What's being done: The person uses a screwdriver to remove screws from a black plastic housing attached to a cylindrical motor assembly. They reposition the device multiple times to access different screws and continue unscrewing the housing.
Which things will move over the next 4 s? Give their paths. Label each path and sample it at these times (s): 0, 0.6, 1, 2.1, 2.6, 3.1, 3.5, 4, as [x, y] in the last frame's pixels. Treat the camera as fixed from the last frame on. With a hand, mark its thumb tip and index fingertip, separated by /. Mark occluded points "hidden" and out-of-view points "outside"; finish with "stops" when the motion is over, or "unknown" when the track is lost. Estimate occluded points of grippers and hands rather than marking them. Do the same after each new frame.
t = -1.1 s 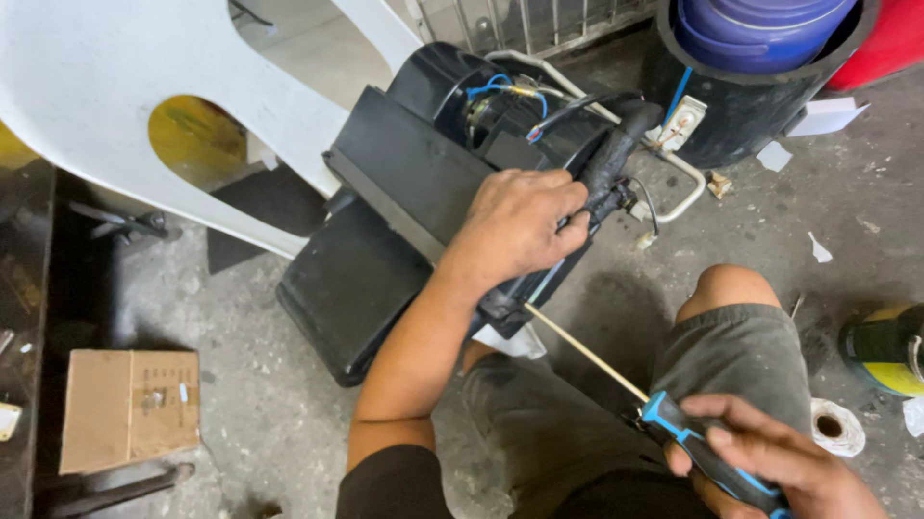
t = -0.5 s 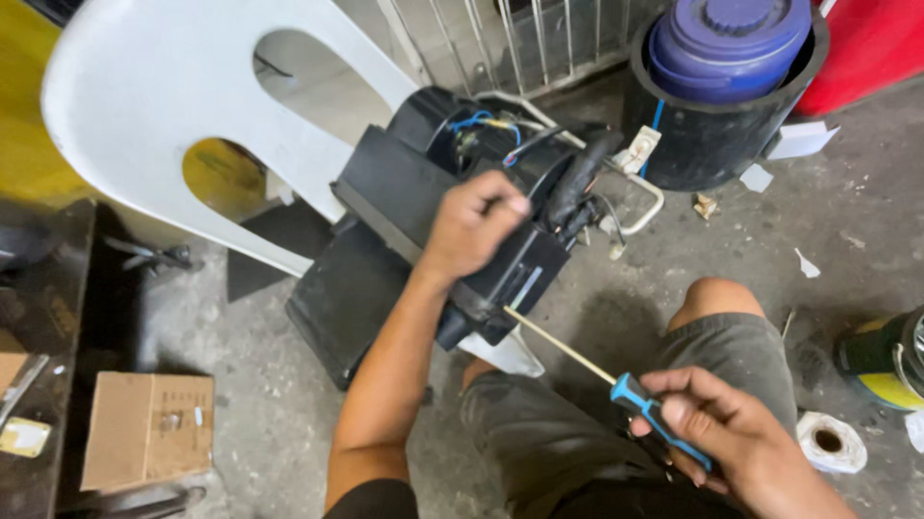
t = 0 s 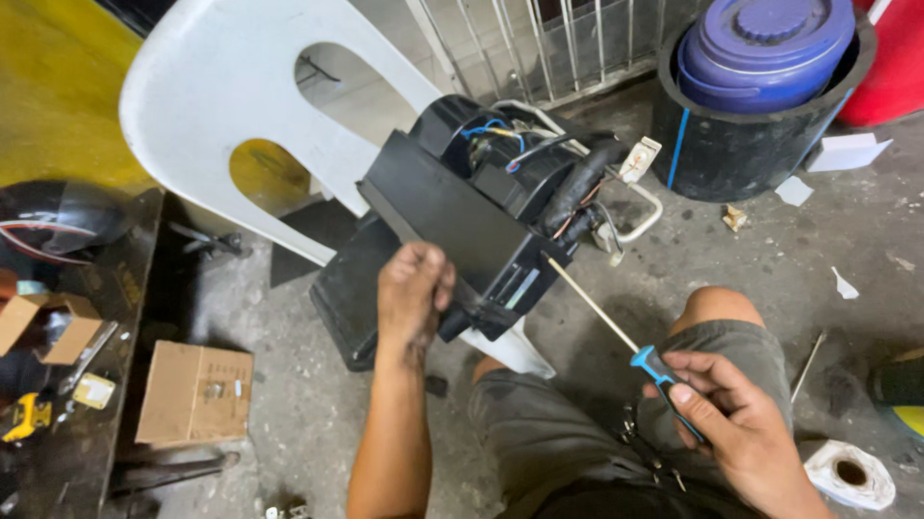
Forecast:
blue and black screwdriver: [642, 358] [697, 402] [692, 404] [684, 415] [662, 389] [634, 364] [656, 341] [660, 344]
left hand: [439, 251]/[444, 254] [559, 315]/[574, 290] [570, 323]/[584, 299] [556, 313]/[564, 319] [534, 298]/[544, 297] [530, 289]/[545, 276] [559, 304]/[579, 285] [572, 309]/[582, 297]
right hand: [681, 396]/[666, 369] [748, 462]/[734, 418] [741, 454]/[727, 414] [735, 460]/[725, 425] [706, 427]/[715, 401] [664, 408]/[671, 371] [716, 396]/[674, 359] [732, 402]/[739, 366]

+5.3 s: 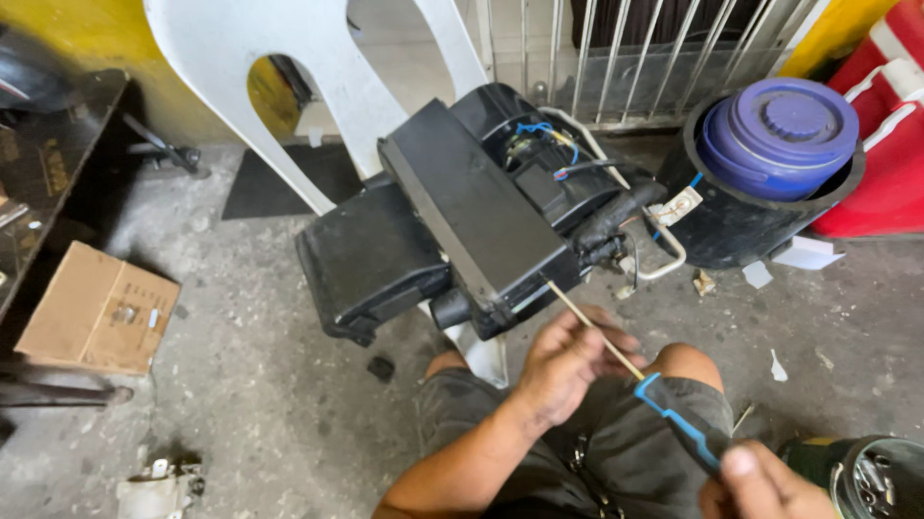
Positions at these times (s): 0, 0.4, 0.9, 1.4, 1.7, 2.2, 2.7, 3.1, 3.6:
blue and black screwdriver: [642, 381] [639, 389] [654, 377] [637, 395] [640, 397] [660, 391] stops
left hand: [594, 336]/[604, 324] [604, 344]/[613, 335] [591, 328]/[585, 319] [580, 129]/[562, 133] [575, 132]/[548, 143] stops
right hand: [739, 461]/[732, 483] [705, 449]/[692, 435] [700, 444]/[706, 405] [671, 441]/[672, 406] [660, 460]/[668, 417] [696, 462]/[712, 415] [697, 450]/[702, 411] [685, 448]/[697, 401] [686, 451]/[699, 402]

